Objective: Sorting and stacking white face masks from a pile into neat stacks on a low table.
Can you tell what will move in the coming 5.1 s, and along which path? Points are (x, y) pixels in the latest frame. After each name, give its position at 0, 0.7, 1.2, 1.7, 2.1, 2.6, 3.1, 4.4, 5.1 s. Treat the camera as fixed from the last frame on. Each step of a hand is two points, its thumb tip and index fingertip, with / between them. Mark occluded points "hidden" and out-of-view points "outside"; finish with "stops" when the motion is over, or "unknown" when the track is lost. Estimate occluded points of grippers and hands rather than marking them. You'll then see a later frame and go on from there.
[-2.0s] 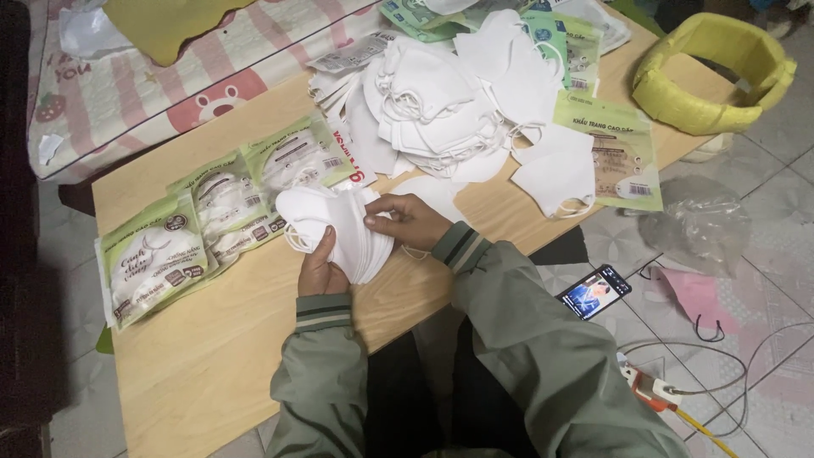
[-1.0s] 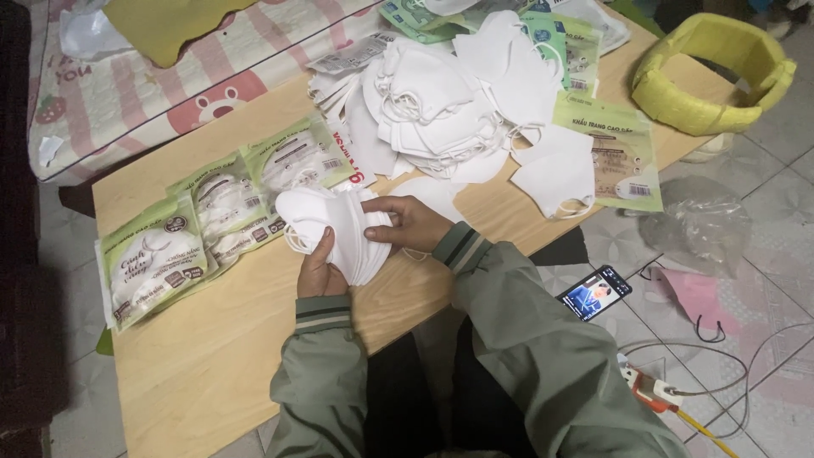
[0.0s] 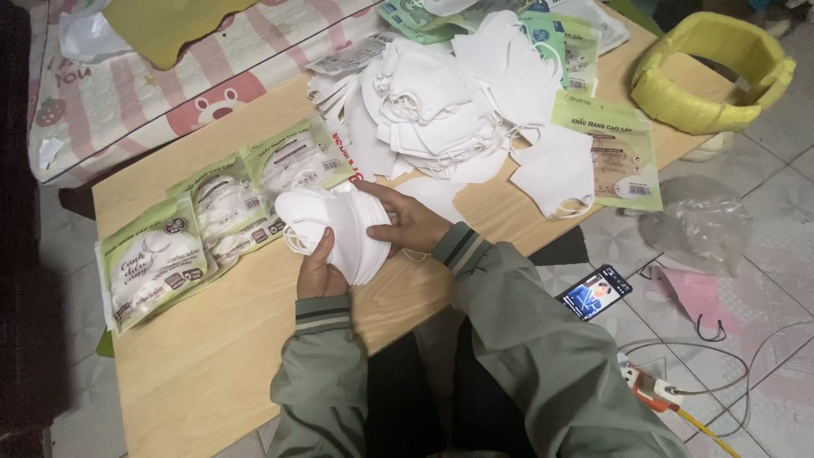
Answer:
stack of white masks: (336, 229) (324, 225) (328, 227) (329, 226) (337, 228) (345, 240) (348, 236) (341, 254) (335, 245)
white face mask: (432, 196) (413, 207) (412, 209) (412, 209) (410, 172) (351, 217) (353, 231) hidden hidden
left hand: (328, 229)/(334, 214) (312, 226)/(322, 214) (315, 227)/(323, 215) (318, 227)/(324, 216) (326, 229)/(320, 219) (336, 230)/(325, 218) (295, 232)/(318, 209) (366, 280)/(347, 254) (344, 271)/(339, 259)
right hand: (367, 232)/(358, 184) (421, 229)/(418, 202) (423, 207)/(423, 193) (435, 200)/(433, 189) (448, 157)/(448, 145) (389, 205)/(388, 200) (393, 217)/(379, 220) (369, 266)/(367, 243) (419, 190)/(416, 159)

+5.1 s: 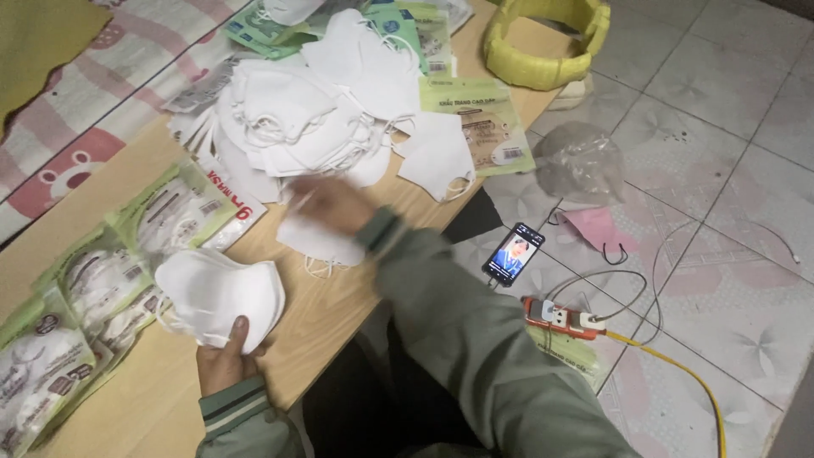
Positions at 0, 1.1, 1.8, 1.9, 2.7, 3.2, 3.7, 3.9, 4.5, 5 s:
stack of white masks: (223, 296) (172, 321) (161, 328) (142, 338) (216, 316) (300, 215) (278, 258) (270, 264) (258, 312) (255, 336)
green plastic mask pouch: (478, 125) (485, 117) (368, 70) (303, 99) (208, 396) (236, 363) (23, 448) (88, 436) (142, 424) (142, 424)
left hand: (239, 322)/(234, 309) (203, 339)/(214, 341) (194, 340)/(211, 343) (179, 351)/(205, 355) (246, 350)/(218, 334) (210, 387)/(161, 395) outside (156, 423)/(156, 423) (271, 384)/(201, 337) (236, 362)/(203, 349)
right hand: (294, 218)/(285, 185) (506, 155)/(546, 154) (397, 81)/(397, 86) (336, 145)/(317, 137) (238, 346)/(262, 298) (312, 221)/(319, 202) (293, 258)/(299, 240) (285, 265)/(293, 247) (277, 304)/(273, 285) (278, 333)/(272, 308)

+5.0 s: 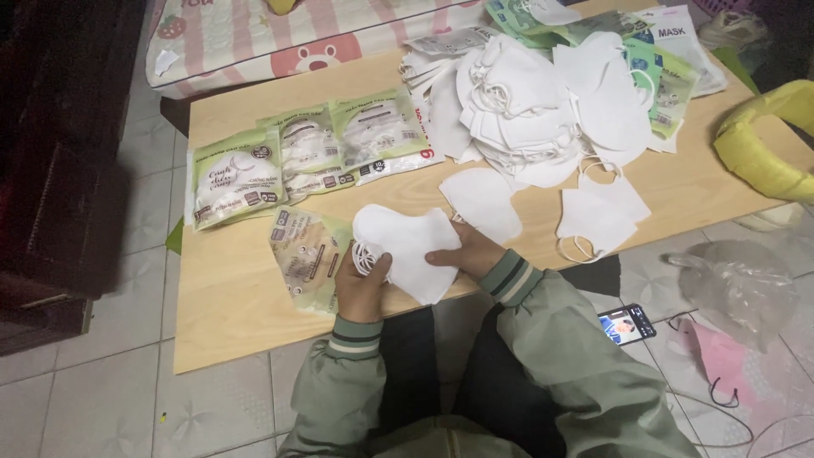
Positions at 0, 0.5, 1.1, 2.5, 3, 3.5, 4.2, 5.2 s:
stack of white masks: (407, 249) (429, 219) (406, 262) (373, 263) (383, 307) hidden hidden hidden
green plastic mask pouch: (315, 261) (323, 256) (333, 256) (387, 266) (390, 304) (251, 134) (261, 167) (261, 167)
thin stack of white masks: (482, 202) (482, 202) (482, 202) (482, 202) (482, 202) (482, 202) (477, 199) (548, 167)
left hand: (384, 261)/(364, 237) (357, 281)/(344, 269) (369, 275)/(365, 270) (437, 301)/(427, 283) (368, 330)/(363, 294) (268, 190)/(262, 149) (432, 215)/(424, 199) (425, 203)/(428, 199)
right hand: (430, 256)/(427, 237) (451, 233)/(449, 205) (434, 263)/(422, 242) (411, 268)/(418, 251) (428, 245)/(426, 240) (519, 188)/(517, 185) (481, 207)/(501, 187) (554, 171)/(576, 151)

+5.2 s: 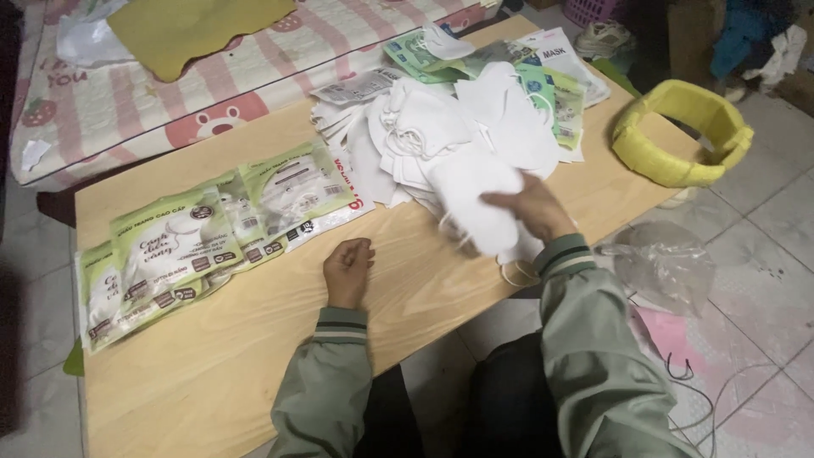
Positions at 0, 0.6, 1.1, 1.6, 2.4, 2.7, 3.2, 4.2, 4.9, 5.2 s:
thin stack of white masks: (476, 197) (513, 99) stops
white face mask: (521, 252) (521, 252) (505, 256) (404, 266) (394, 255) (385, 259) hidden hidden hidden hidden
white face mask: (547, 218) (547, 218) (547, 218) (547, 218) (479, 228) (416, 271) (399, 274) (384, 255) (380, 256) (366, 252)
small bunch of white masks: hidden hidden hidden hidden hidden hidden hidden (378, 123) (384, 140) (380, 236)
left hand: (365, 246)/(367, 241) (368, 248)/(371, 244) (375, 248)/(378, 243) (374, 250)/(378, 244) (363, 241)/(371, 235) (375, 247)/(377, 240) (376, 249)/(384, 246) (363, 243)/(369, 240) (357, 242)/(361, 238) (339, 239)/(345, 233)
right hand: (482, 199)/(498, 175) (513, 161)/(525, 147) (513, 246)/(518, 231) (435, 249)/(435, 239) (493, 235)/(490, 225) (426, 231)/(421, 240) (406, 239)/(404, 237) (411, 131)/(452, 93) (430, 149)/(439, 128) (449, 232)/(445, 205)

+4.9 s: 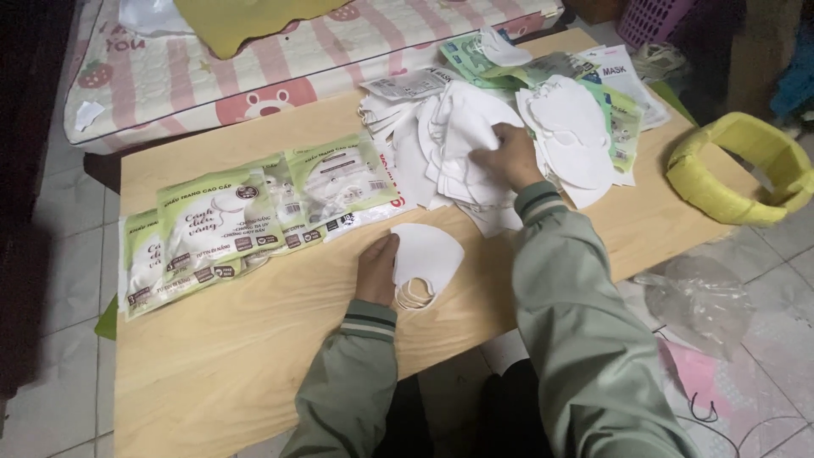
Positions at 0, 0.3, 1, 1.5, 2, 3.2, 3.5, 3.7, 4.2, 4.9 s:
small bunch of white masks: (476, 142) (478, 243) (485, 246) (510, 244) (510, 244) (510, 244) (510, 244) (493, 259) (481, 256) hidden
white face mask: hidden hidden hidden (479, 247) (465, 247) (434, 274) (434, 273) (410, 252) (397, 247) (415, 253)
white face mask: hidden hidden hidden hidden hidden hidden hidden hidden (478, 246) (467, 260)
left hand: (393, 238)/(395, 235) (376, 234)/(381, 228) (386, 237)/(391, 235) (386, 238)/(391, 234) (387, 239)/(391, 234) (403, 248)/(410, 244) (409, 251)/(414, 245) (373, 235)/(375, 230) (360, 234)/(362, 230) (390, 238)/(393, 233)
right hand: (478, 154)/(489, 133) (490, 240)/(487, 212) (494, 243)/(492, 203) (497, 233)/(497, 217) (484, 233)/(474, 219) (446, 254)/(444, 248) (443, 257)/(444, 247) (485, 232)/(480, 218) (487, 257)/(487, 241) (464, 238)/(459, 231)

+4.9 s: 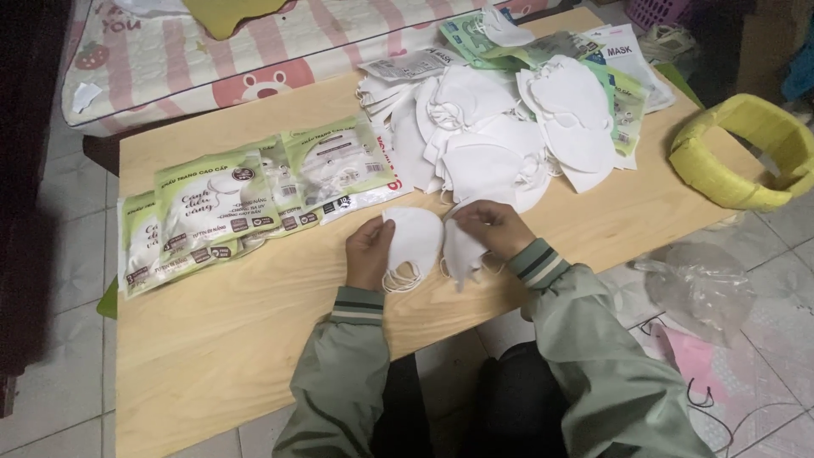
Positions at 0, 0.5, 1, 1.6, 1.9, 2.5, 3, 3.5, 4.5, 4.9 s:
white face mask: (464, 246) (428, 249) (430, 251) (401, 232) (404, 233) (411, 239) hidden hidden hidden hidden
white face mask: hidden (503, 216) (503, 216) (479, 231) (478, 231) (460, 229) (423, 248) (427, 249) (408, 233) (411, 235)
white face mask: hidden hidden hidden hidden hidden hidden (514, 224) (514, 224) (490, 239) (489, 239)
left hand: (388, 224)/(390, 219) (399, 227)/(402, 222) (403, 230)/(407, 226) (372, 220)/(369, 212) (375, 222)/(373, 213) (391, 226)/(389, 216) (399, 228)/(400, 221) (396, 227)/(401, 221) (380, 224)/(344, 195) (383, 224)/(369, 205)
right hand: (461, 223)/(456, 216) (442, 230)/(441, 224) (443, 226)/(444, 224) (490, 234)/(490, 207) (492, 233)/(495, 216) (453, 223)/(460, 194) (441, 233)/(439, 213) (434, 226)/(434, 219) (497, 231)/(513, 206) (494, 225)/(495, 214)

